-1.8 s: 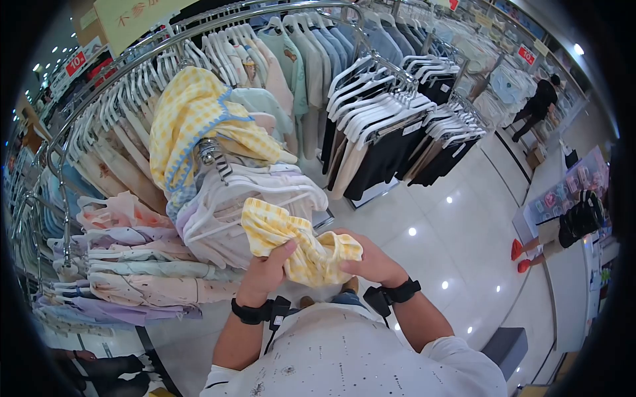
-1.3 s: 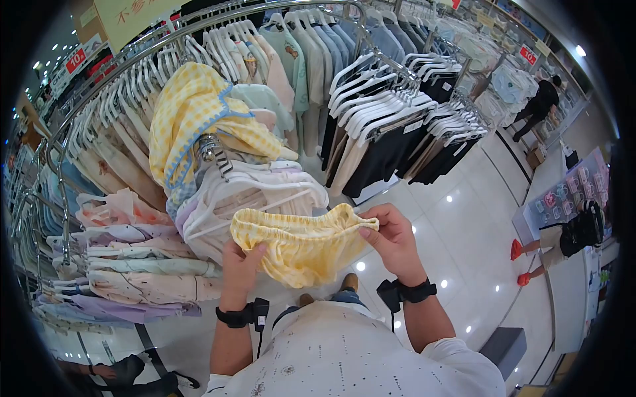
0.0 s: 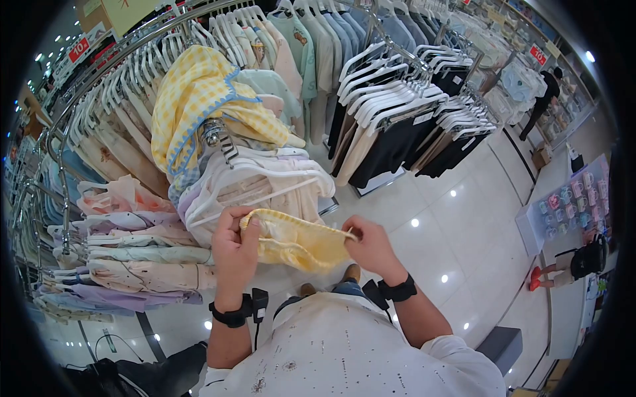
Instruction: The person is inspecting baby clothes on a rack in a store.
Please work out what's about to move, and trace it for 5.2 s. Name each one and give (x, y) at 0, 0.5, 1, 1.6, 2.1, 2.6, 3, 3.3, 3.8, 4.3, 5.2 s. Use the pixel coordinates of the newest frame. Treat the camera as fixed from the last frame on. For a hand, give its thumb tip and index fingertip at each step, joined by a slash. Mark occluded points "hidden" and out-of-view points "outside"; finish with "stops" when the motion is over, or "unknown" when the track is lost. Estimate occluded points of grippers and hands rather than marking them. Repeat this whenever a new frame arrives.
yellow gingham shorts: (300, 244) (309, 263) (306, 238) (300, 239) (308, 246) (316, 243) (312, 247) (307, 256) (314, 271) (337, 243) (346, 210)
left hand: (256, 220)/(254, 212) (282, 254)/(278, 248) (233, 229)/(234, 221) (236, 221)/(234, 212) (254, 231)/(251, 223) (231, 237)/(237, 232) (226, 245)/(235, 240) (223, 254)/(234, 246) (256, 278)/(254, 276) (277, 257)/(273, 263) (283, 234)/(282, 243)
right hand: (346, 240)/(345, 235) (341, 232)/(332, 223) (373, 213)/(369, 205) (364, 222)/(361, 217) (363, 231)/(369, 232) (389, 215)/(388, 213) (394, 214)/(389, 211) (393, 221)/(386, 224) (380, 223)/(388, 228) (386, 211)/(404, 208) (381, 165)/(388, 179)

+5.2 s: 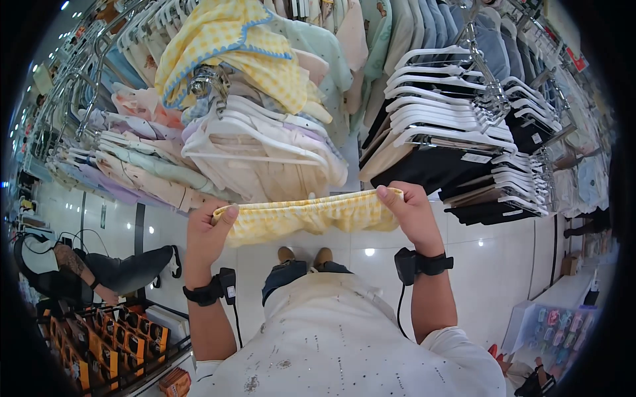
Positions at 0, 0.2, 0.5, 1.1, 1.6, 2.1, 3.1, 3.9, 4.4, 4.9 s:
yellow gingham shorts: (310, 216) (308, 218) (309, 220) (256, 218) (266, 187) (286, 181) (244, 169) (226, 174) (219, 171) (214, 170)
white plastic hanger: (237, 129) (237, 129) (237, 129) (237, 129) (237, 129) (237, 129) (237, 129) (228, 142) (226, 142) (222, 137)
left hand: (235, 207)/(236, 213) (239, 212)/(240, 217) (244, 213)/(242, 220) (251, 217)/(257, 203) (217, 186)/(223, 178) (230, 186)/(233, 181) (192, 166)/(177, 138) (190, 177)/(192, 161) (173, 171)/(178, 166) (184, 164)/(189, 157)
right hand: (380, 188)/(383, 209) (370, 194)/(376, 214) (356, 204)/(360, 210) (268, 187)/(273, 184) (328, 183)/(331, 185) (348, 159)/(352, 162) (325, 154)/(321, 150) (275, 159)/(278, 152) (281, 163)/(270, 142) (273, 163)/(269, 149)

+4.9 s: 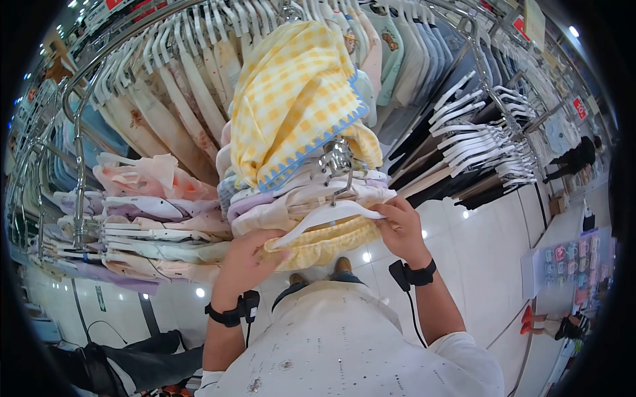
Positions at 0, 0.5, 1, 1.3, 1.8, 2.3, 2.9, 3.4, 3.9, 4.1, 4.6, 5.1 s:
yellow gingham shorts: (323, 246) (335, 249) (375, 267) (418, 285) (455, 305) (457, 315) (463, 310) (463, 301) (455, 322) (459, 321) (455, 319) (443, 322)
yellow gingham top with blue trim: (296, 99) (296, 99) (299, 97) (446, 117) (460, 241) (463, 257) (437, 258) (472, 258) (463, 275) (466, 273) (435, 276) (444, 275)
white plastic hanger: (336, 211) (358, 232) (419, 256) (453, 273) (484, 301) (482, 300) (492, 292) (507, 286) (492, 301) (493, 303) (487, 305) (464, 305)
left hand: (283, 251)/(284, 241) (298, 247)/(298, 234) (265, 140)/(255, 112) (506, 176)/(482, 100) (474, 229)/(470, 223) (480, 238)/(481, 238) (429, 234)/(419, 236) (420, 268)/(416, 255) (453, 309)/(459, 294) (449, 303)/(453, 292) (466, 254)/(462, 248) (490, 275)/(487, 268)
right hand: (378, 220)/(373, 209) (369, 239)/(373, 234) (421, 257)/(422, 254) (449, 277)/(448, 277) (477, 302)/(484, 284) (471, 307)/(483, 271) (482, 294)/(488, 278) (496, 286)/(504, 272) (484, 303)/(490, 284) (486, 304)/(492, 285) (477, 308)/(485, 276) (457, 312)/(469, 265)

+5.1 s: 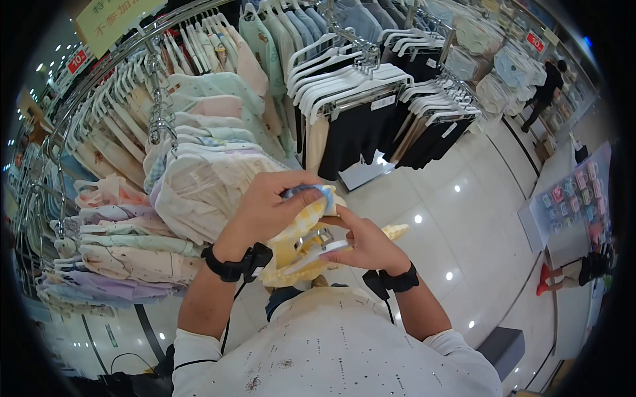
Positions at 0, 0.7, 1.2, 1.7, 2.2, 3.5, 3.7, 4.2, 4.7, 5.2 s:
yellow gingham shorts: (308, 272) (347, 244) (344, 243) (334, 257) (323, 263) (314, 254) (307, 259) (304, 262) (303, 258) (332, 245)
yellow gingham top with blue trim: (303, 218) (282, 201) (320, 208) (334, 210) (294, 189) (318, 211) (317, 212) (311, 214) (298, 219) (279, 214)
white plastic hanger: (328, 248) (370, 210) (364, 217) (362, 233) (346, 241) (325, 233) (326, 240) (323, 243) (322, 240) (349, 221)
left hand: (319, 196)/(318, 191) (229, 187)/(229, 182) (292, 207)/(293, 183) (324, 204)/(328, 197) (252, 174)/(265, 158) (294, 239)/(296, 207) (309, 241)/(311, 209) (313, 238)/(311, 208) (288, 210)/(290, 207) (268, 189)/(267, 189)
right hand: (326, 260)/(330, 201) (370, 218)/(375, 189) (357, 227)/(364, 197) (358, 244)/(360, 203) (341, 251)/(350, 202) (326, 244)/(328, 206) (324, 251)/(325, 208) (319, 254)/(322, 208) (318, 250)/(321, 206) (350, 228)/(356, 226)

